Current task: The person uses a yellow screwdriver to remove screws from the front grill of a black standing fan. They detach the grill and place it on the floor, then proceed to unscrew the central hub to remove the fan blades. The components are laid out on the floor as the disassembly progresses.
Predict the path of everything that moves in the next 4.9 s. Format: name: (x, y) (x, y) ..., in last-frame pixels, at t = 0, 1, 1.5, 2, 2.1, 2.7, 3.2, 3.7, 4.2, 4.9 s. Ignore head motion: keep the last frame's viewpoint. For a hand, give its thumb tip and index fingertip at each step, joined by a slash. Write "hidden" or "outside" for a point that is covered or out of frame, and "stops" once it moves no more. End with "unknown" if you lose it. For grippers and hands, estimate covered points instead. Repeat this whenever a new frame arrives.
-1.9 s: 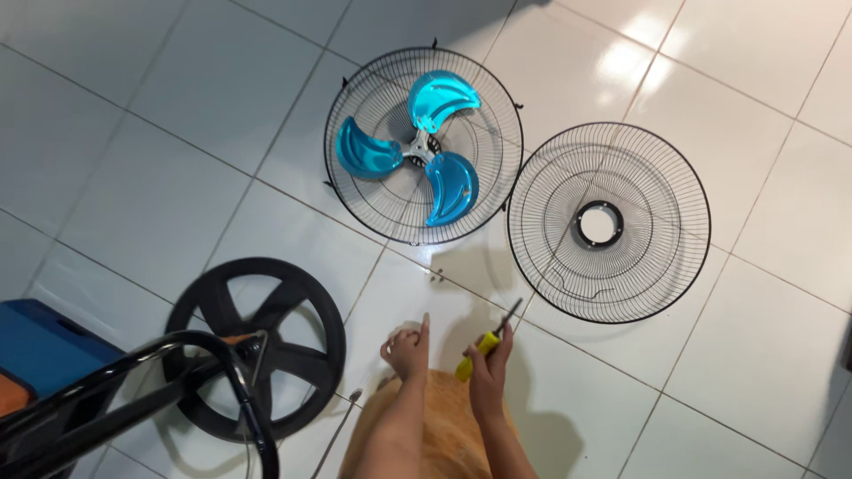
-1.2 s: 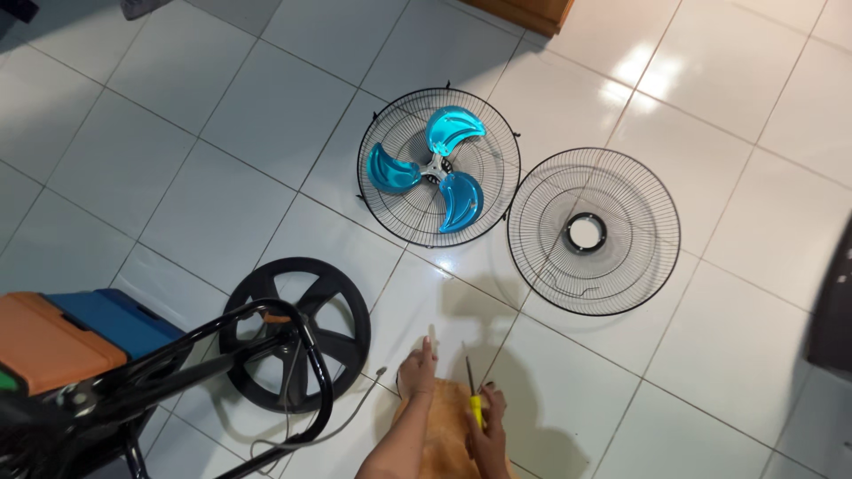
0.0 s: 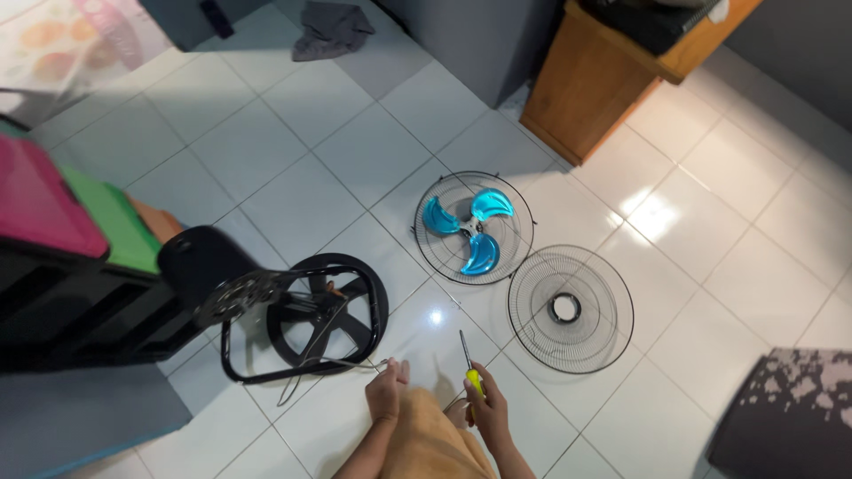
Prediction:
yellow-handled screwdriver: (473, 374) (343, 252) (315, 216) (311, 202) (310, 200) (307, 194) (306, 196) (307, 198) (311, 203) (310, 192)
black standing fan body: (246, 293) (246, 293) (246, 293) (268, 162) (266, 160) (271, 160) stops
left hand: (391, 358)/(403, 380) (272, 259)/(289, 268) (259, 202)/(247, 182) (274, 178)/(259, 152) (271, 175)/(256, 149) (273, 177)/(259, 151) stops
right hand: (467, 384)/(471, 366) (342, 249)/(340, 239) (309, 205)/(308, 199) (309, 202)/(308, 196) (308, 200)/(306, 194) (306, 194)/(301, 187) (306, 195)/(303, 188) (307, 197)/(304, 190) (308, 188)/(302, 189) (301, 189)/(301, 178)

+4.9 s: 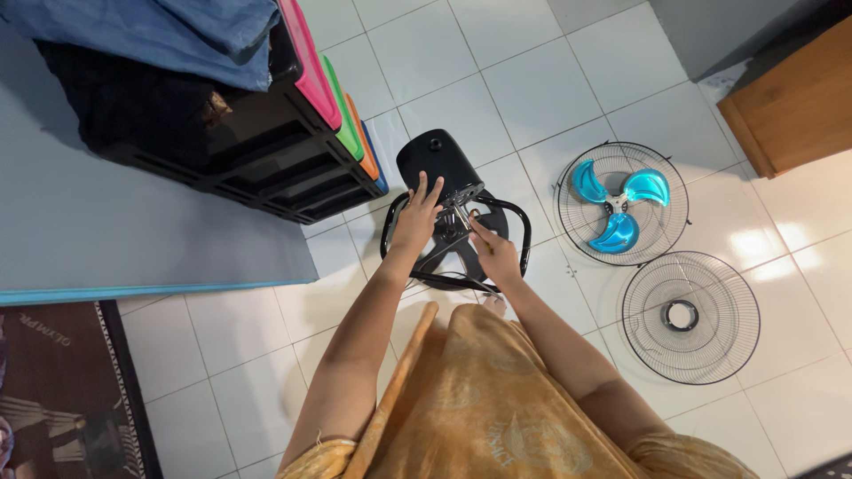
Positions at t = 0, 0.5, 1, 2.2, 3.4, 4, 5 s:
yellow-handled screwdriver: (479, 239) (477, 242) (482, 258) (474, 249) (477, 247) (470, 239) (477, 244)
left hand: (442, 208)/(441, 179) (444, 213)/(440, 181) (472, 230)/(469, 236) (446, 177)/(393, 183) (441, 178)/(392, 181) (442, 177)/(389, 177) (434, 179)/(398, 174)
right hand: (472, 235)/(473, 219) (475, 237)/(486, 221) (478, 246)/(489, 238) (481, 246)/(472, 263) (486, 243)/(473, 248) (471, 241)/(470, 240) (475, 247)/(475, 239)

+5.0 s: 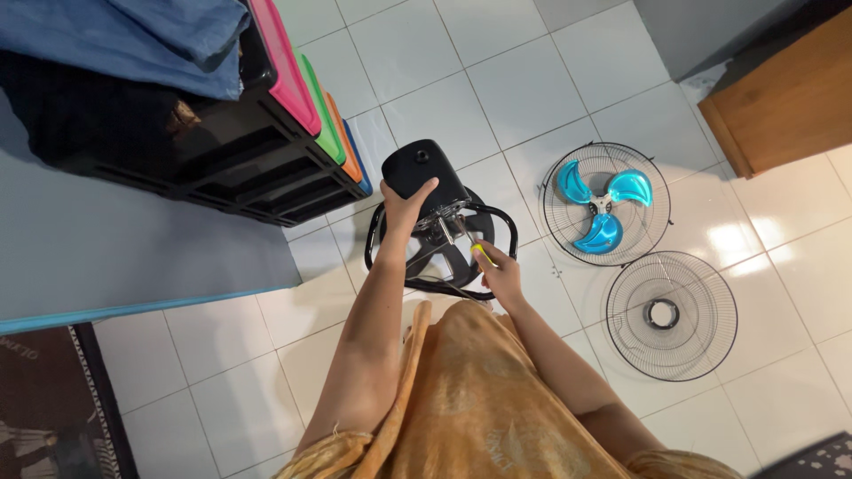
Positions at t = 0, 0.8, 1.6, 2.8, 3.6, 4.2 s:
left hand: (435, 182)/(397, 175) (432, 185)/(391, 179) (432, 189)/(389, 181) (419, 174)/(359, 178) (433, 181)/(373, 170) (430, 178)/(370, 172)
right hand: (476, 252)/(475, 243) (473, 251)/(471, 243) (483, 245)/(471, 246) (486, 247)/(466, 260) (479, 253)/(472, 267) (476, 253)/(483, 244)

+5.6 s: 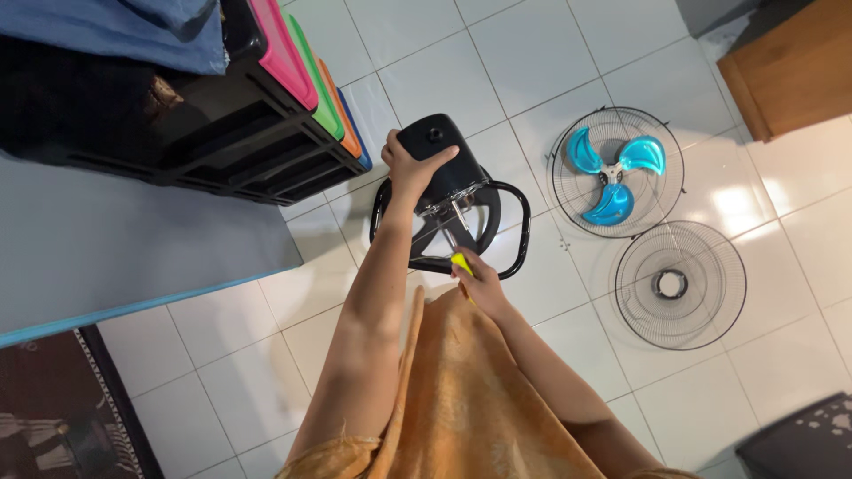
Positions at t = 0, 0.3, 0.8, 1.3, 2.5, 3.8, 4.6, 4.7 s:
left hand: (454, 151)/(396, 130) (454, 149)/(394, 125) (452, 147)/(391, 125) (455, 150)/(393, 127) (451, 149)/(390, 127) (449, 151)/(383, 125) (447, 151)/(377, 129) (441, 152)/(374, 132)
right hand: (456, 267)/(455, 249) (452, 256)/(453, 234) (449, 255)/(451, 233) (450, 257)/(451, 234) (448, 258)/(450, 236) (439, 247)/(448, 234) (445, 255)/(457, 243) (452, 254)/(462, 243)

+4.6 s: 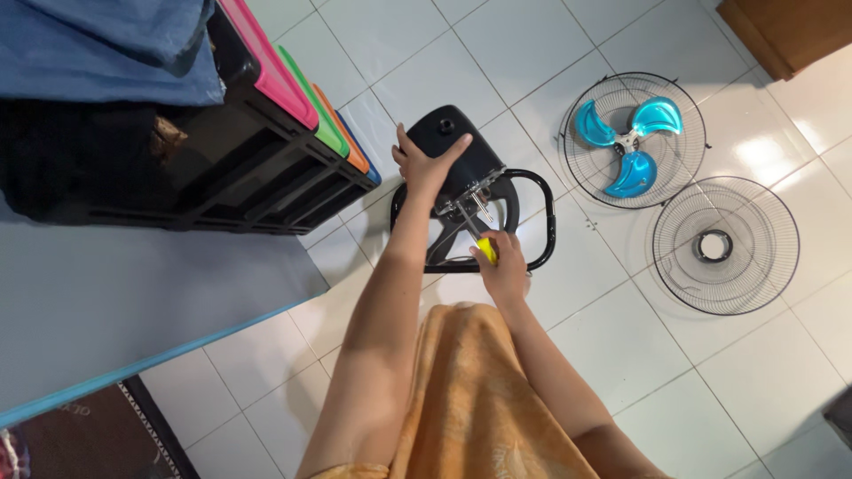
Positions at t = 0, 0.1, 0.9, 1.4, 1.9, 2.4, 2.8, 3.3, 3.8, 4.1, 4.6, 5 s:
yellow-handled screwdriver: (485, 245) (490, 245) (506, 247) (508, 253) (509, 243) (502, 250) (505, 250) (510, 254) (512, 254) stops
black standing fan body: (458, 169) (461, 171) (488, 188) stops
left hand: (467, 142)/(397, 128) (462, 145)/(394, 132) (505, 248)/(506, 248) (501, 249)/(504, 239) (515, 240)/(510, 236) (499, 244)/(505, 234) (507, 244)/(510, 244) (510, 248)/(516, 244) (505, 240)/(516, 236) (519, 247)/(517, 246) stops
right hand: (473, 249)/(484, 237) (480, 248)/(489, 235) (508, 264)/(523, 238) (536, 276)/(517, 282) (525, 267)/(525, 261) (521, 272)/(506, 272) (516, 279)/(509, 273) (534, 267)/(519, 275) (529, 273)/(520, 269) (529, 276)/(525, 268) (539, 271)/(522, 278) (533, 276)/(530, 273)

